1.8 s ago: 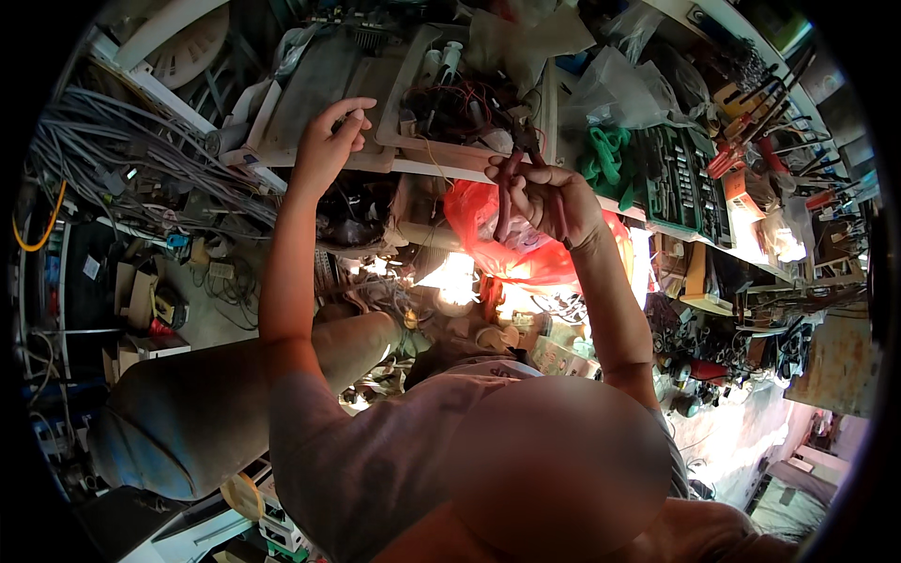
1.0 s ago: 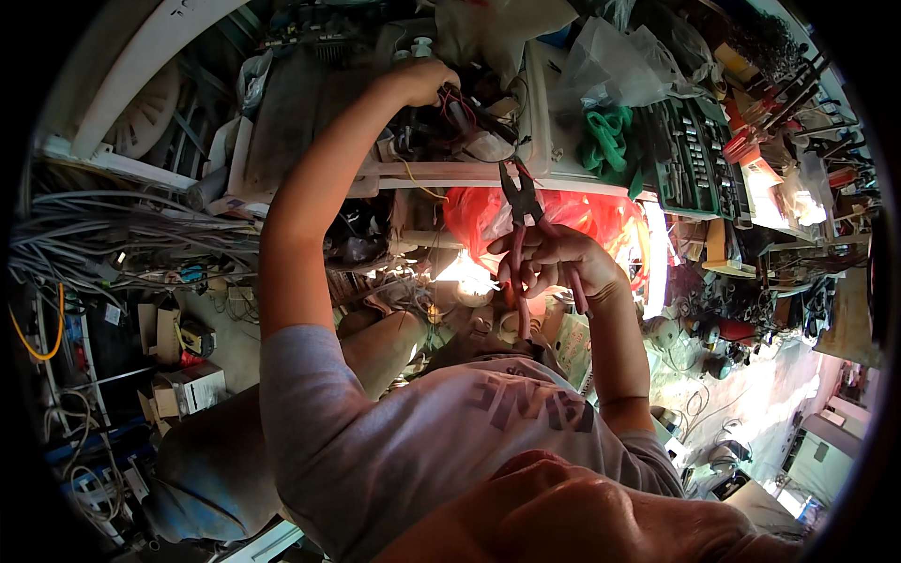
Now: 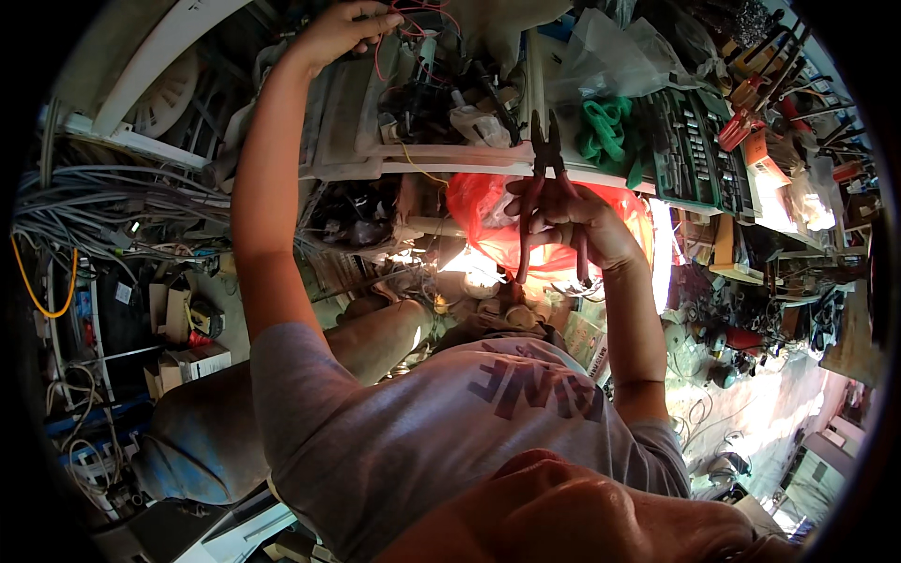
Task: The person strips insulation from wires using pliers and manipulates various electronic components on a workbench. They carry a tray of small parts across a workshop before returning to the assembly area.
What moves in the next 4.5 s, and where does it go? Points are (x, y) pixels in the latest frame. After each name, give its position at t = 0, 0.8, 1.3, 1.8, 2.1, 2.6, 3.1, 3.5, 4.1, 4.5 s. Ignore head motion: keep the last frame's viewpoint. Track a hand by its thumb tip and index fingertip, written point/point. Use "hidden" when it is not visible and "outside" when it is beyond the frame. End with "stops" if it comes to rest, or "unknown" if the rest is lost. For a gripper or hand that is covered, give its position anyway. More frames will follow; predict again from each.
red-handled pliers: (549, 169) (547, 100) (519, 132) (492, 155) (501, 163) (507, 170) (510, 174) (514, 178) (504, 164) (513, 176)
small black component with wires: (391, 17) (424, 39) (410, 46) (406, 130) (398, 139) (419, 147) (440, 151) (452, 163) (447, 150) (457, 151)
left hand: (392, 21)/(392, 25) (438, 52)/(438, 46) (430, 50)/(431, 33) (431, 130)/(425, 118) (426, 136)/(424, 127) (446, 146)/(434, 127) (454, 153)/(447, 133) (445, 163)/(452, 145) (458, 153)/(446, 137) (462, 155)/(457, 134)
right hand: (552, 211)/(522, 187) (570, 114)/(566, 93) (520, 150)/(518, 166) (499, 175)/(495, 189) (512, 183)/(504, 200) (514, 192)/(509, 205) (515, 192)/(513, 207) (519, 199)/(522, 211) (513, 182)/(529, 180) (514, 197)/(513, 205)

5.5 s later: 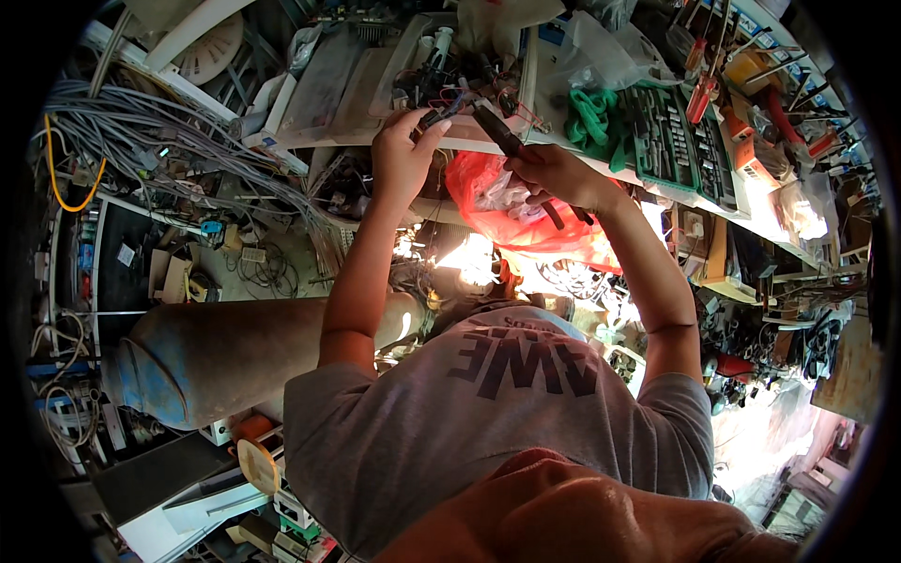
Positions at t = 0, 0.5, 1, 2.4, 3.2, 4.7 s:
red-handled pliers: (511, 146) (500, 151) (507, 151) (543, 204) (608, 332) (535, 174)
small black component with wires: (428, 122) (432, 129) (430, 135) (457, 202) (535, 335) (393, 202)
left hand: (444, 122)/(432, 114) (450, 135)/(447, 122) (450, 142)/(449, 124) (471, 217)/(473, 197) (492, 330)/(488, 318) (411, 198)/(406, 200)
right hand: (511, 162)/(511, 174) (504, 170)/(502, 181) (514, 171)/(513, 175) (565, 226)/(577, 221) (640, 342)/(631, 320) (539, 182)/(524, 183)

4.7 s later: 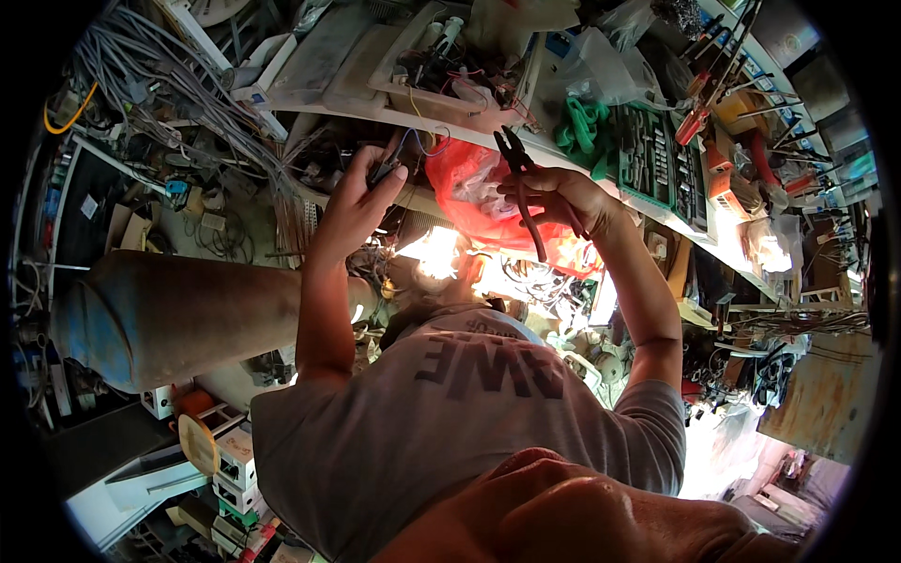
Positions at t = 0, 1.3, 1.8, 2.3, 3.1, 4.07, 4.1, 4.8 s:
red-handled pliers: (522, 169) (501, 210) (549, 298) (587, 350) (608, 356) (554, 247) (555, 248) (560, 270)
small black component with wires: (383, 170) (438, 194) (483, 287) (520, 327) (532, 319) (501, 221) (501, 222) (501, 240)
left hand: (402, 168)/(396, 171) (458, 205)/(449, 196) (479, 296)/(456, 273) (492, 334)/(483, 303) (513, 323)/(501, 288) (508, 234)/(512, 213) (508, 236)/(512, 216) (508, 257)/(516, 237)
right hand: (525, 176)/(508, 176) (517, 235)/(517, 233) (582, 324)/(581, 302) (606, 373)/(608, 348) (621, 389)/(623, 356) (564, 278)/(558, 274) (567, 279)/(562, 274) (579, 295)/(576, 290)

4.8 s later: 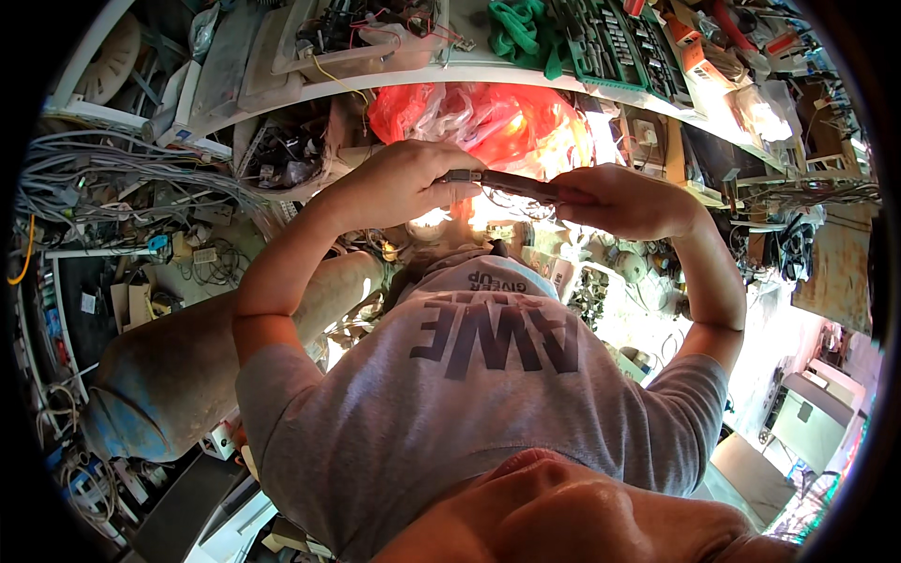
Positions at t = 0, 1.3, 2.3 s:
red-handled pliers: (535, 189) (574, 266) (647, 289)
small black component with wires: (459, 176) (491, 277) (597, 298)
left hand: (471, 192)/(475, 166) (450, 263)/(435, 261) (571, 290)/(557, 277)
right hand: (564, 212)/(561, 206) (603, 267)/(614, 250) (670, 306)/(661, 280)

